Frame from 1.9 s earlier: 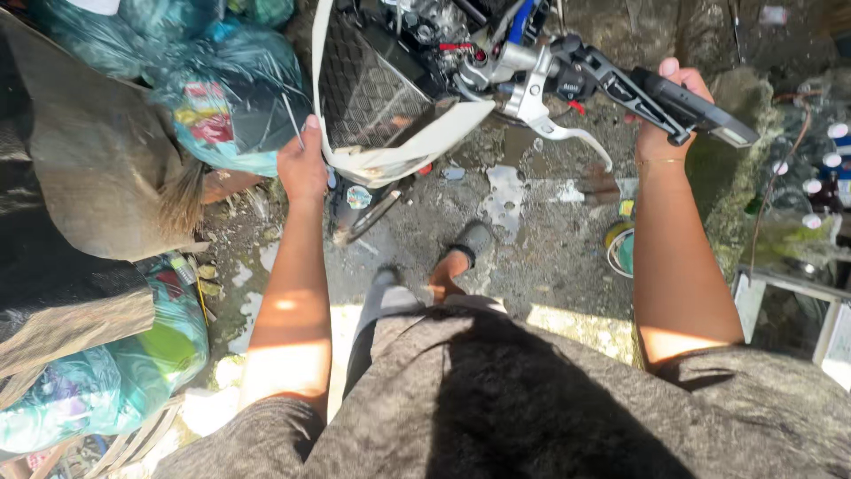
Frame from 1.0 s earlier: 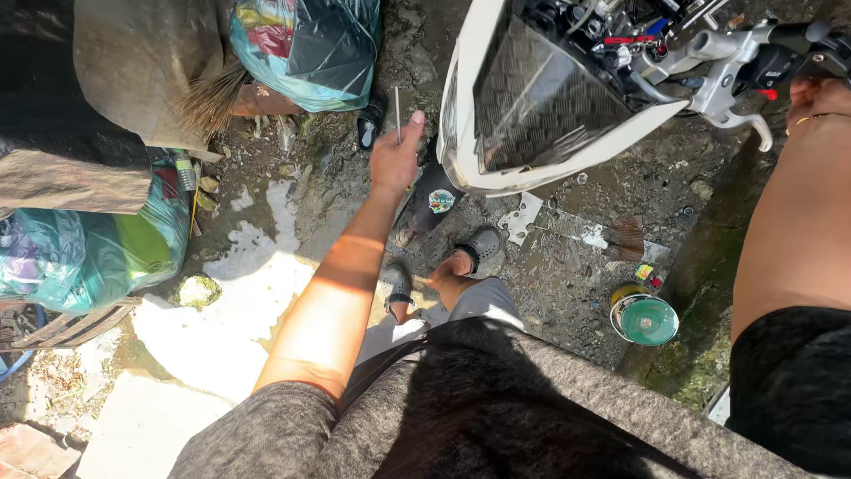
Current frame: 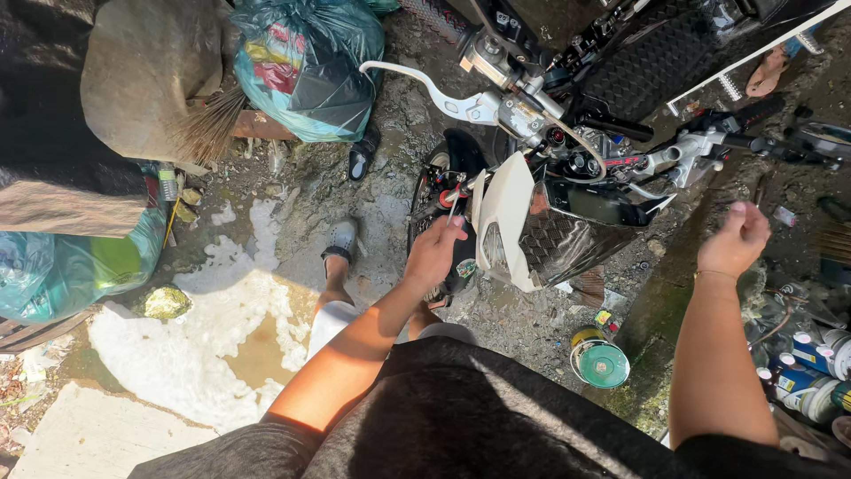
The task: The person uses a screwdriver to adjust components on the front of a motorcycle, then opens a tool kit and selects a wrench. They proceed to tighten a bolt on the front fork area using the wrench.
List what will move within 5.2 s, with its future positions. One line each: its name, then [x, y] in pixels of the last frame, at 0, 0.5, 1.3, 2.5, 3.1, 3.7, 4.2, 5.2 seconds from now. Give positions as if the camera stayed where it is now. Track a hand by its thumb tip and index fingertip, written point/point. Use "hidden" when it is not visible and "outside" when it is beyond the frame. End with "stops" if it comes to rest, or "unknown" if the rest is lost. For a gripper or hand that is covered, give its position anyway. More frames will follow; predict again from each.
yellow and black T-handle hex wrench: [451, 216] [428, 198] [431, 185] [421, 204] [394, 182] [408, 195] [411, 200] [406, 194]
left hand: [458, 226]/[459, 224] [420, 202]/[433, 197] [420, 186]/[434, 188] [436, 186]/[441, 191] [399, 161]/[427, 154] [388, 214]/[392, 185] [390, 218]/[389, 188] [383, 209]/[389, 176]
right hand: [734, 206]/[736, 200] [419, 310]/[418, 302] [342, 245]/[343, 242] [392, 232]/[380, 226] [385, 198]/[364, 221] [438, 229]/[403, 233] [426, 217]/[405, 216] [435, 188]/[415, 191]

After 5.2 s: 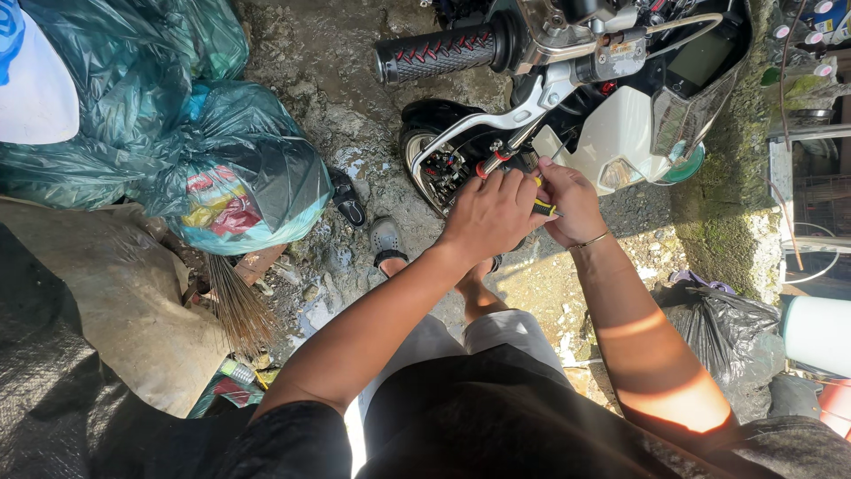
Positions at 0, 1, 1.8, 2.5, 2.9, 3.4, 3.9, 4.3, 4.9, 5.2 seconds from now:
yellow and black T-handle hex wrench: [539, 188] [535, 186] [528, 182] [530, 178] [524, 186] [541, 177] [524, 176] [533, 180] stops
left hand: [544, 217]/[523, 189] [561, 213]/[517, 188] [550, 164]/[527, 194] [527, 187]/[487, 161] [507, 178]/[506, 167] [541, 221]/[562, 180] [528, 192]/[513, 212] [546, 225]/[545, 197] [497, 175]/[507, 222] [531, 204]/[506, 173]

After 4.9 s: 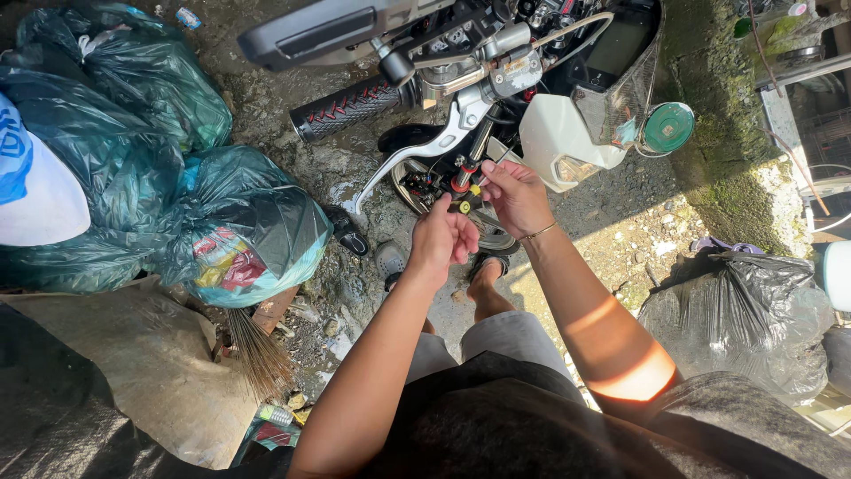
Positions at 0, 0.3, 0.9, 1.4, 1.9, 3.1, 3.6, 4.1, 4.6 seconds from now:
left hand: [449, 193]/[470, 234] [472, 219]/[444, 195] [465, 193]/[472, 191] [451, 189]/[440, 172] [475, 209]/[457, 184] [456, 225]/[443, 192] [442, 184]/[425, 173] [468, 225]/[480, 195] [441, 190]/[438, 190]
right hand: [491, 168]/[488, 179] [493, 166]/[493, 180] [498, 175]/[492, 182] [493, 172]/[489, 180] [497, 165]/[496, 180] [485, 184]/[483, 188] [479, 190]/[465, 186] [485, 180]/[478, 193] [487, 185]/[469, 185]

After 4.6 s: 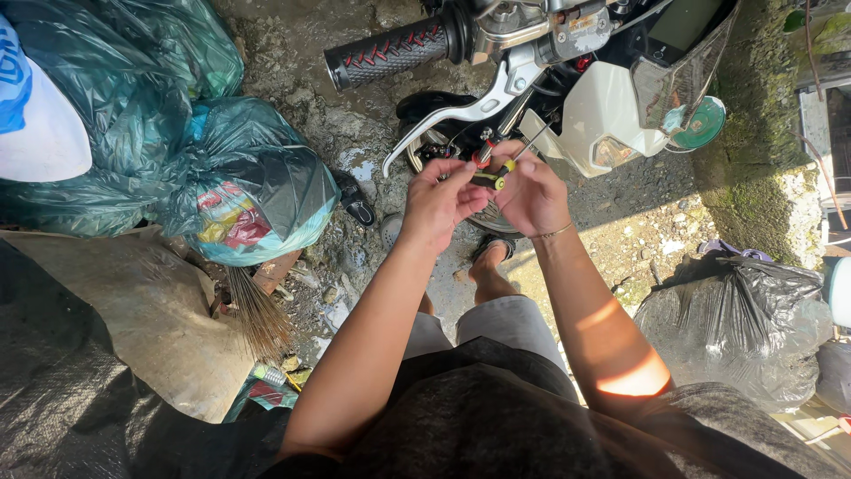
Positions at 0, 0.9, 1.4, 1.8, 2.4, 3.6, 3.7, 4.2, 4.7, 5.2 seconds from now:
left hand: [473, 164]/[468, 164] [467, 174]/[466, 173] [515, 214]/[516, 176] [507, 179]/[501, 161] [508, 207]/[505, 159] [517, 187]/[506, 171] [500, 170]/[485, 165] [489, 199]/[480, 151] [475, 170]/[464, 161] [513, 189]/[505, 153]
right hand: [524, 164]/[504, 161] [516, 167]/[496, 167] [507, 161]/[506, 172] [509, 164]/[504, 172] [506, 161]/[508, 173] [501, 152]/[501, 172] [505, 148]/[500, 169] [511, 160]/[504, 171] [515, 164]/[496, 160] [510, 158]/[505, 172]

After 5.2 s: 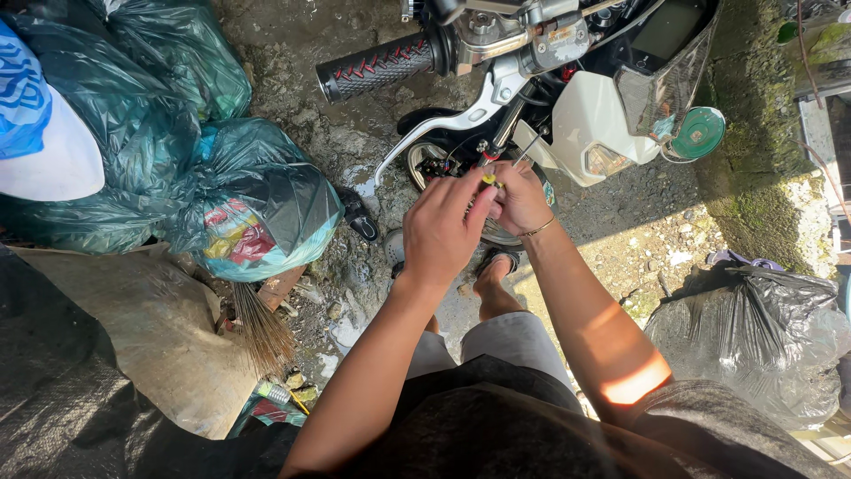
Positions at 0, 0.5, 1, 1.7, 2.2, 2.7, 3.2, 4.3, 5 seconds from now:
left hand: [490, 193]/[480, 159] [458, 187]/[450, 172] [493, 196]/[478, 159] [489, 212]/[466, 163] [476, 182]/[443, 142] [475, 204]/[476, 162] [463, 179]/[447, 162] [490, 198]/[489, 217] [500, 224]/[464, 166]
right hand: [492, 163]/[488, 177] [497, 166]/[481, 167] [494, 164]/[495, 185] [499, 175]/[490, 178] [501, 162]/[494, 179] [494, 167]/[490, 183] [499, 174]/[485, 171] [522, 148]/[499, 156] [545, 136]/[522, 133]

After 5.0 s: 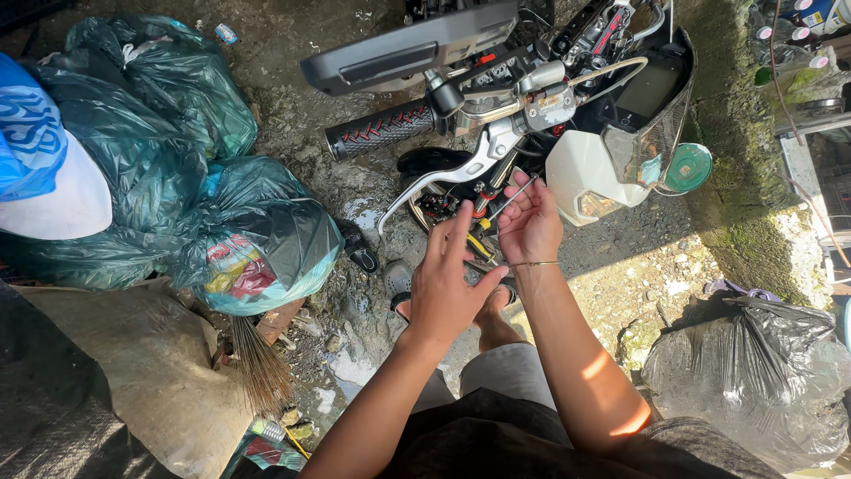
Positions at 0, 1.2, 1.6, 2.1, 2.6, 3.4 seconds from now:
white and black motorcycle: [558, 120] [558, 120] [558, 120] [558, 120] [567, 85] [558, 90]
yellow and black T-handle hex wrench: [485, 225] [452, 246] [482, 239] [541, 194] [524, 185] [501, 173]
small metal screw: hidden [514, 194] [610, 168] [654, 17] hidden hidden
left hand: [499, 266]/[464, 212] [417, 235]/[435, 249] [450, 221]/[469, 237] [535, 155]/[469, 120] [541, 126]/[455, 99] [511, 111]/[423, 66]
right hand: [541, 181]/[519, 177] [519, 193]/[503, 191] [617, 178]/[604, 165] [662, 28]/[662, 15] [599, 47]/[597, 36] [599, 63]/[600, 59]

